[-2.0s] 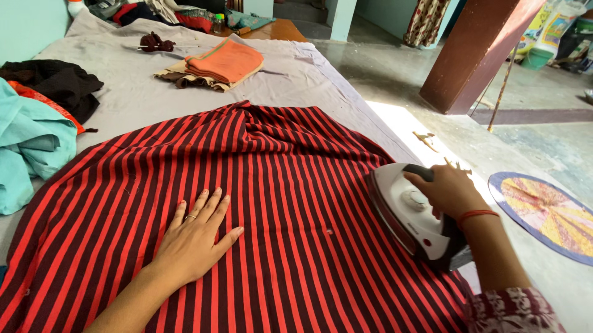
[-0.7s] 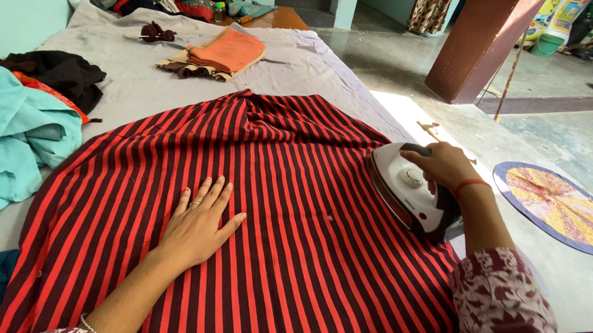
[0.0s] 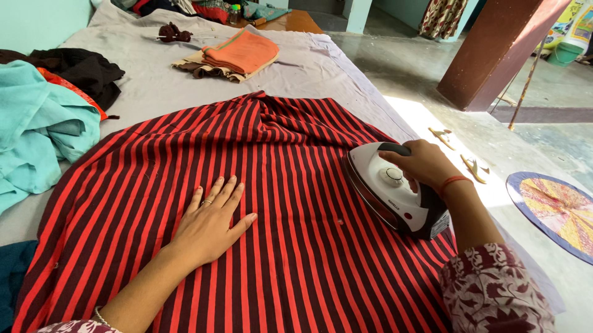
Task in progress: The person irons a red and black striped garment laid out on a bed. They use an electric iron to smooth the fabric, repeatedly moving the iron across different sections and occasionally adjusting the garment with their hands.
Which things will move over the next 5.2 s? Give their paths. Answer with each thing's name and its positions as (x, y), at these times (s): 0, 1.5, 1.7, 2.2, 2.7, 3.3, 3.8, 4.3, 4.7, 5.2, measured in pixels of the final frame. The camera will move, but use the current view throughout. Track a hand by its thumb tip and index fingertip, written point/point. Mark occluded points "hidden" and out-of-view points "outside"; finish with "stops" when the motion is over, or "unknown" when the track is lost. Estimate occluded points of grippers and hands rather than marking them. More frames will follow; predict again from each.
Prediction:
white and grey electric iron: (394, 187) (351, 183) (372, 183) (344, 172) (392, 180) (382, 231) (372, 225) (326, 186) (307, 197) (270, 189)
left hand: (253, 216)/(238, 185) (253, 217)/(238, 186) (254, 217)/(238, 186) (253, 216)/(238, 185) (253, 216)/(239, 185) (253, 216)/(238, 185) (244, 209)/(237, 184) (243, 210)/(235, 183) (239, 213)/(225, 184) (131, 192)/(103, 169)
right hand: (383, 155)/(403, 176) (351, 166)/(360, 167) (372, 166)/(380, 168) (348, 154)/(352, 156) (394, 161)/(401, 166) (376, 221)/(380, 213) (368, 210)/(370, 202) (324, 170)/(332, 171) (308, 182)/(315, 180) (266, 176)/(274, 173)

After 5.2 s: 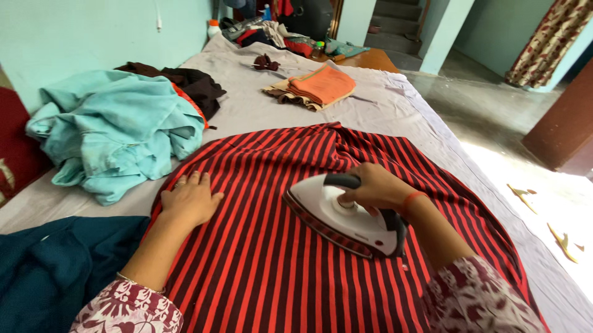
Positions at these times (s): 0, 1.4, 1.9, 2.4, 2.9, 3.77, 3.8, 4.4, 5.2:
white and grey electric iron: (345, 215) (267, 207) (226, 205) (224, 248) (235, 274) (218, 246) (218, 244) (266, 237) (304, 234)
red and black striped garment: (310, 240) (330, 251) (332, 220) (336, 224) (333, 220) (337, 233) (338, 233) (339, 225) (339, 225)
left hand: (221, 194)/(203, 171) (168, 185)/(159, 180) (166, 181)/(158, 181) (174, 186)/(150, 187) (175, 201)/(160, 190) (131, 238)/(129, 228) (132, 237)/(128, 229) (156, 229)/(154, 216) (207, 250)/(195, 220)
right hand: (343, 202)/(350, 200) (262, 192)/(271, 191) (223, 186)/(231, 186) (220, 231)/(227, 229) (235, 258)/(241, 252) (223, 225)/(226, 221) (221, 222)/(224, 218) (270, 216)/(268, 213) (310, 209)/(308, 210)

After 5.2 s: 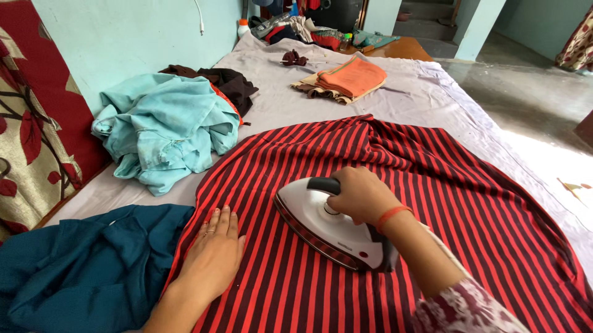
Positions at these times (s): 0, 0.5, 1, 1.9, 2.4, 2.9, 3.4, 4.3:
white and grey electric iron: (332, 222) (315, 227) (287, 192) (276, 211) (259, 195) (268, 245) (268, 255) (279, 266)
left hand: (243, 237)/(232, 211) (240, 234)/(220, 211) (243, 232)/(222, 206) (211, 230)/(212, 193) (205, 229)/(208, 194) (200, 224)/(202, 191) (209, 205)/(206, 196) (208, 205)/(209, 199)
right hand: (337, 199)/(335, 200) (316, 207)/(319, 208) (290, 172)/(293, 174) (277, 192)/(280, 192) (263, 174)/(266, 179) (263, 226)/(270, 225) (265, 238)/(270, 237) (272, 252)/(278, 243)

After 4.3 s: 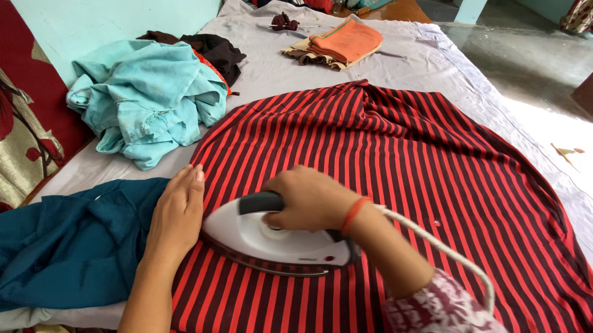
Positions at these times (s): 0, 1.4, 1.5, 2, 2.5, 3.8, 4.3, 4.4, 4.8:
white and grey electric iron: (276, 235) (297, 183) (295, 180) (309, 197) (300, 194) (278, 217) (323, 205) (318, 201) (298, 189)
left hand: (196, 173)/(196, 166) (223, 190)/(212, 169) (224, 191)/(213, 170) (225, 192)/(213, 169) (222, 193)/(214, 170) (204, 180)/(202, 164) (220, 192)/(217, 171) (220, 194)/(218, 172) (207, 198)/(208, 174)
right hand: (268, 221)/(274, 211) (298, 162)/(301, 164) (292, 160)/(298, 161) (309, 175)/(314, 176) (296, 175)/(304, 176) (278, 201)/(276, 197) (329, 187)/(330, 188) (324, 183)/(327, 184) (300, 169)/(305, 171)

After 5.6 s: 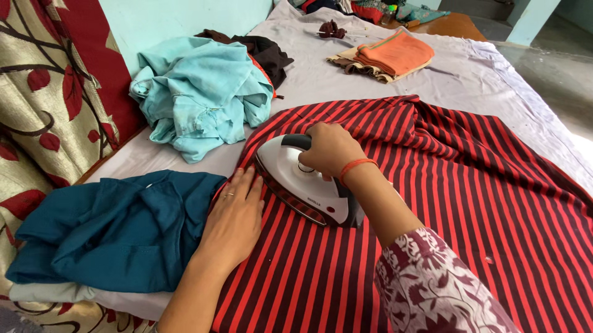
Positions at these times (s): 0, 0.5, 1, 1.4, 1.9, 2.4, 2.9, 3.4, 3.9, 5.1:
white and grey electric iron: (306, 179) (335, 190) (330, 169) (407, 197) (499, 239) (457, 261) (527, 262) (572, 274) (499, 235) (510, 259)
left hand: (259, 201)/(256, 176) (270, 210)/(261, 184) (273, 210)/(264, 184) (270, 212)/(262, 184) (268, 212)/(260, 185) (315, 224)/(314, 195) (386, 210)/(372, 177) (384, 212)/(367, 181) (384, 211)/(368, 180) (377, 205)/(370, 181)
right hand: (310, 155)/(310, 157) (340, 166)/(344, 168) (336, 146)/(329, 142) (414, 172)/(421, 180) (513, 218)/(516, 222) (452, 240)/(460, 236) (531, 228)/(546, 238) (571, 247)/(588, 256) (513, 215)/(508, 209) (504, 231)/(526, 249)

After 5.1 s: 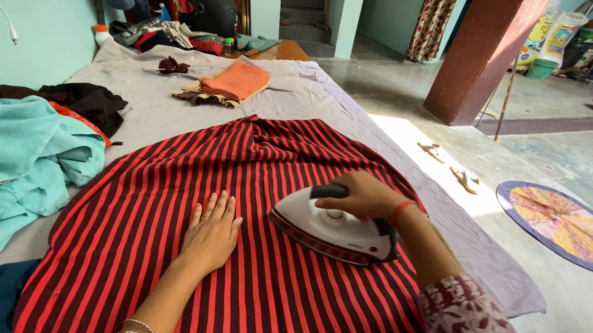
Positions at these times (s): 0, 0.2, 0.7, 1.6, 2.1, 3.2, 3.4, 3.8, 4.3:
white and grey electric iron: (333, 225) (317, 205) (340, 193) (400, 211) (390, 198) (347, 209) (336, 194) (329, 219) (309, 201)
right hand: (321, 204)/(341, 212) (302, 180)/(317, 187) (330, 164)/(347, 176) (391, 182)/(413, 201) (377, 171)/(399, 189) (336, 183)/(356, 196) (322, 168)/(342, 179) (315, 195)/(334, 201) (292, 177)/(310, 184)

